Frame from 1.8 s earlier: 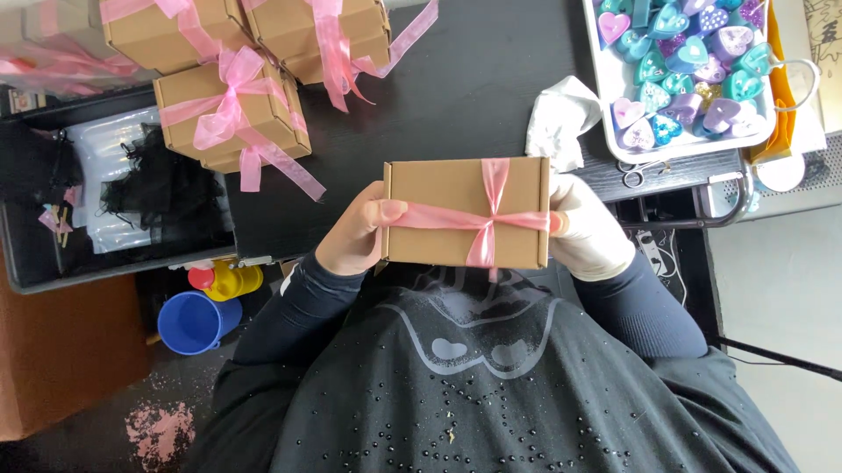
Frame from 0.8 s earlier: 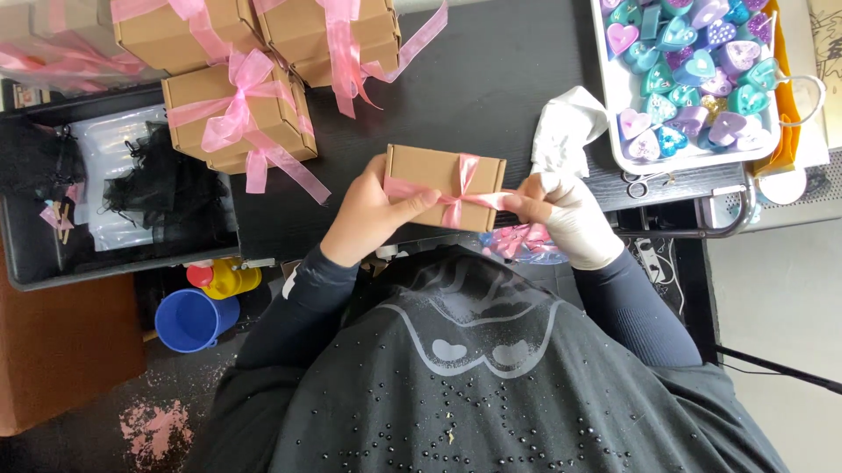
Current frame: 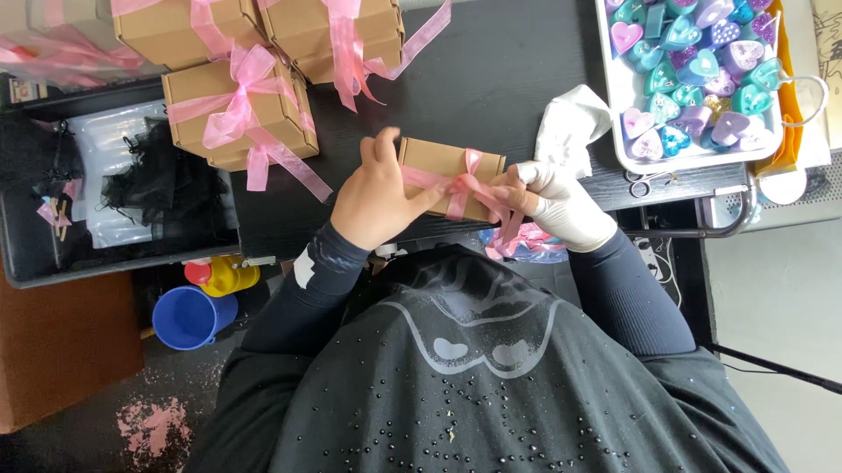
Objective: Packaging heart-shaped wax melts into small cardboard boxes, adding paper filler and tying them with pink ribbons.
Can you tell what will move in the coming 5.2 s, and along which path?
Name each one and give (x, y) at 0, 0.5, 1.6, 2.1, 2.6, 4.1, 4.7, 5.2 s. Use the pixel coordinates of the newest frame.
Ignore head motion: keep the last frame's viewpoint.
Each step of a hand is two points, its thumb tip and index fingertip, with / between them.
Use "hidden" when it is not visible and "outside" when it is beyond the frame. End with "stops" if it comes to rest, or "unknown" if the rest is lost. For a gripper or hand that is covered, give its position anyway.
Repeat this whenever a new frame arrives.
pink satin ribbon: (467, 183) (469, 186) (424, 175) (447, 190) (455, 189) stops
left hand: (446, 191)/(395, 136) (477, 229)/(486, 218) (310, 151)/(292, 135) (360, 124)/(354, 101) (398, 128)/(401, 96) (425, 174)/(410, 170) (448, 177)/(444, 163) (465, 219)/(467, 143)
right hand: (502, 192)/(510, 207) (493, 203)/(479, 202) (482, 202)/(470, 210) (487, 198)/(475, 209) (487, 200)/(476, 207) (500, 219)/(512, 230) (508, 193)/(479, 198) (499, 187)/(507, 204)

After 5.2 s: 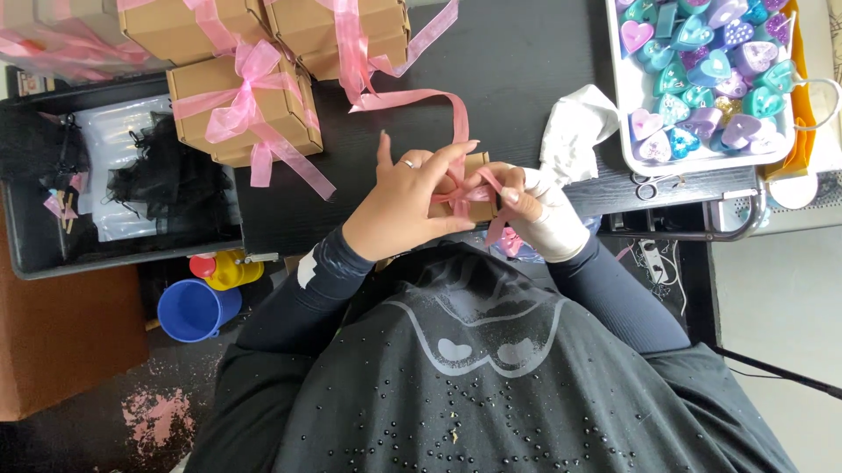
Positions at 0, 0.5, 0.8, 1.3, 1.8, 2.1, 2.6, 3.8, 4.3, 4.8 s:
small closed cardboard box: (447, 192) (448, 194) (453, 194) (457, 195) (460, 195) (465, 194) (469, 182) (457, 169) (477, 163) (475, 175)
pink satin ribbon: (460, 189) (466, 184) (477, 177) (482, 178) (486, 175) (494, 178) (495, 180) (472, 191) (476, 189) (478, 199)
left hand: (472, 224)/(475, 148) (463, 190)/(473, 142) (471, 185)/(483, 140) (474, 187)/(487, 144) (481, 188)/(491, 146) (490, 187)/(496, 146) (486, 169)/(498, 134) (471, 191)/(472, 153) (445, 227)/(427, 226) (408, 220)/(404, 228)
right hand: (506, 193)/(514, 210) (498, 182)/(522, 159) (467, 223)/(483, 197) (469, 222)/(483, 208) (481, 237)/(490, 216) (480, 222)/(499, 216) (503, 255)/(519, 237) (485, 194)/(501, 176) (501, 197)/(509, 189) (508, 200)/(503, 192)

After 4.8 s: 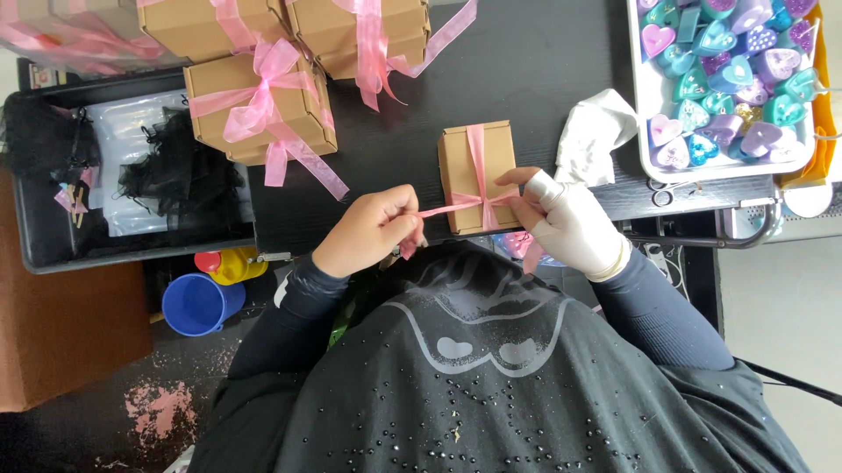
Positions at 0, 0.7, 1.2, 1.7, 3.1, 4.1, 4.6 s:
small closed cardboard box: (480, 177) (479, 179) (465, 183) (459, 177) (464, 174) (466, 179) (471, 180)
pink satin ribbon: (483, 201) (475, 203) (455, 204) (445, 200) (463, 200) (472, 201) (477, 202)
left hand: (413, 221)/(408, 228) (427, 202)/(445, 245) (402, 171)/(402, 188) (432, 241)/(428, 254) (452, 207)/(472, 197) (467, 203)/(462, 190) (465, 206)/(463, 129)
right hand: (514, 203)/(508, 195) (514, 220)/(506, 213) (476, 231)/(482, 224) (458, 227)/(474, 217) (473, 224)/(471, 208) (512, 208)/(521, 197) (529, 178)/(529, 216)

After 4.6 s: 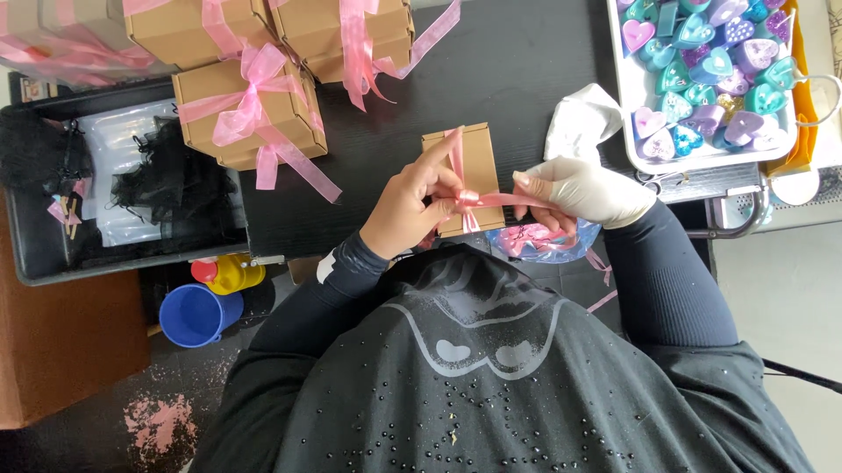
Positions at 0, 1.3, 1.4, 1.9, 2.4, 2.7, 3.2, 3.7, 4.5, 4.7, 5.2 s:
left hand: (458, 205)/(453, 128) (458, 201)/(469, 197) (461, 198)/(470, 194) (450, 207)/(473, 201) (469, 202)/(460, 172) (469, 206)/(460, 169) (410, 205)/(391, 185) (414, 214)/(400, 197) (411, 214)/(391, 195) (414, 216)/(399, 186) (420, 223)/(403, 195)
right hand: (521, 176)/(522, 213) (492, 215)/(498, 205) (488, 208)/(496, 196) (484, 206)/(487, 201) (476, 218)/(492, 194) (478, 212)/(486, 203) (509, 182)/(519, 193) (486, 204)/(501, 185) (535, 169)/(535, 177) (527, 174)/(523, 166) (520, 173)/(517, 163)

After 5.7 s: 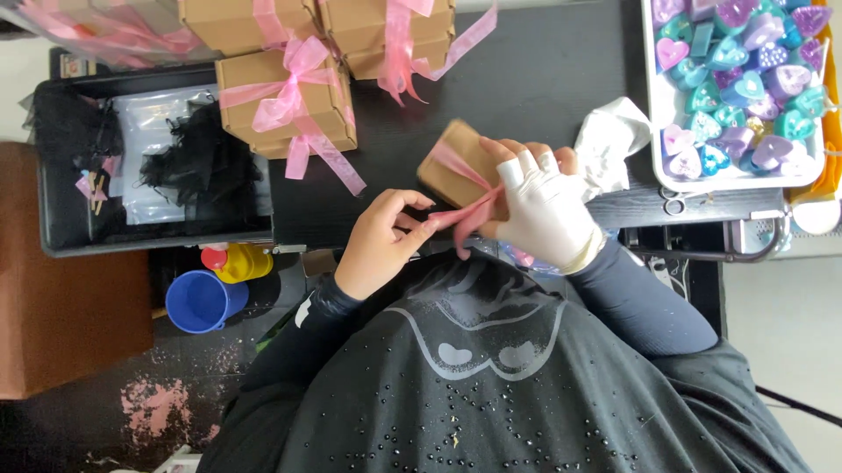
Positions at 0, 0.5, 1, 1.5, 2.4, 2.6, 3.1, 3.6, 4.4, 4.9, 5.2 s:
small closed cardboard box: (474, 171) (402, 153) (358, 117) (377, 98) stops
pink satin ribbon: (478, 205) (418, 168) (374, 128) (399, 101) stops
open cardboard box with lid flaps: hidden hidden hidden hidden (407, 202) (420, 221) (494, 291) (514, 241) (478, 162) (485, 153) (485, 153)
clump of black-and-white shredded paper: hidden hidden hidden hidden (540, 217) (540, 217) (540, 217) (540, 217) (540, 217) (545, 205) (546, 200)
left hand: (436, 224)/(427, 205) (367, 240)/(362, 230) (358, 243)/(357, 235) (404, 280)/(397, 279) (386, 198)/(388, 189) (392, 230)/(402, 213) (453, 309)/(477, 308) (470, 274)/(474, 253) (437, 184)/(442, 123) (411, 232)/(414, 221) (426, 253)/(425, 231)
right hand: (474, 224)/(492, 138) (428, 194)/(404, 128) (405, 145)/(378, 96) (524, 234)/(506, 213) (509, 295)/(504, 281) (485, 278)/(485, 245) (523, 289)/(514, 268) (560, 200)/(550, 193) (548, 245)/(540, 239) (499, 209)/(508, 202) (512, 215)/(518, 203)

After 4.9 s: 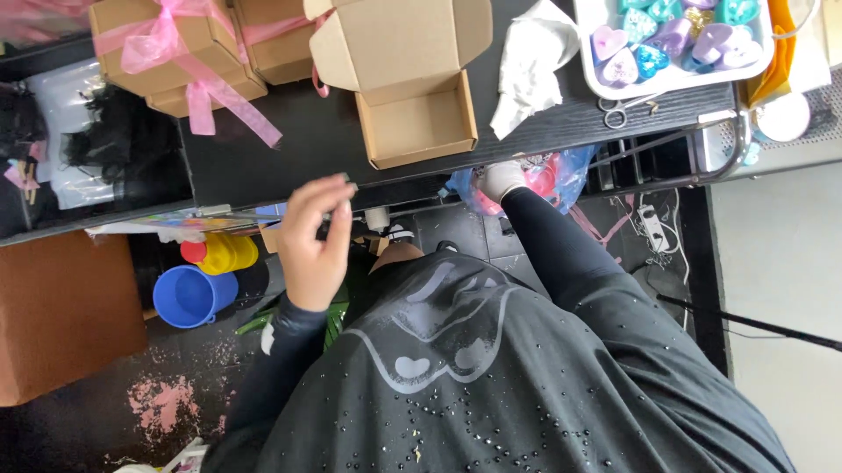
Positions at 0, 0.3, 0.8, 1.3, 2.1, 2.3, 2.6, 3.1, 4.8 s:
clump of black-and-white shredded paper: (510, 163) (517, 159) (503, 166) (518, 177) (520, 201) (523, 208) (566, 219) (677, 256) (353, 108)
left hand: (345, 203)/(348, 191) (376, 225)/(372, 203) (467, 181)/(476, 198) (485, 152)/(502, 149) (484, 153)/(493, 149) (481, 149)/(493, 146) (471, 145)/(472, 149) (505, 128)/(524, 126) (374, 107)/(428, 88)
right hand: (475, 176)/(484, 169) (489, 181)/(494, 168) (512, 176)/(508, 168) (519, 202)/(530, 187) (522, 223)/(512, 211) (527, 224)/(526, 185) (560, 224)/(550, 202) (672, 265)/(661, 221) (383, 141)/(353, 80)

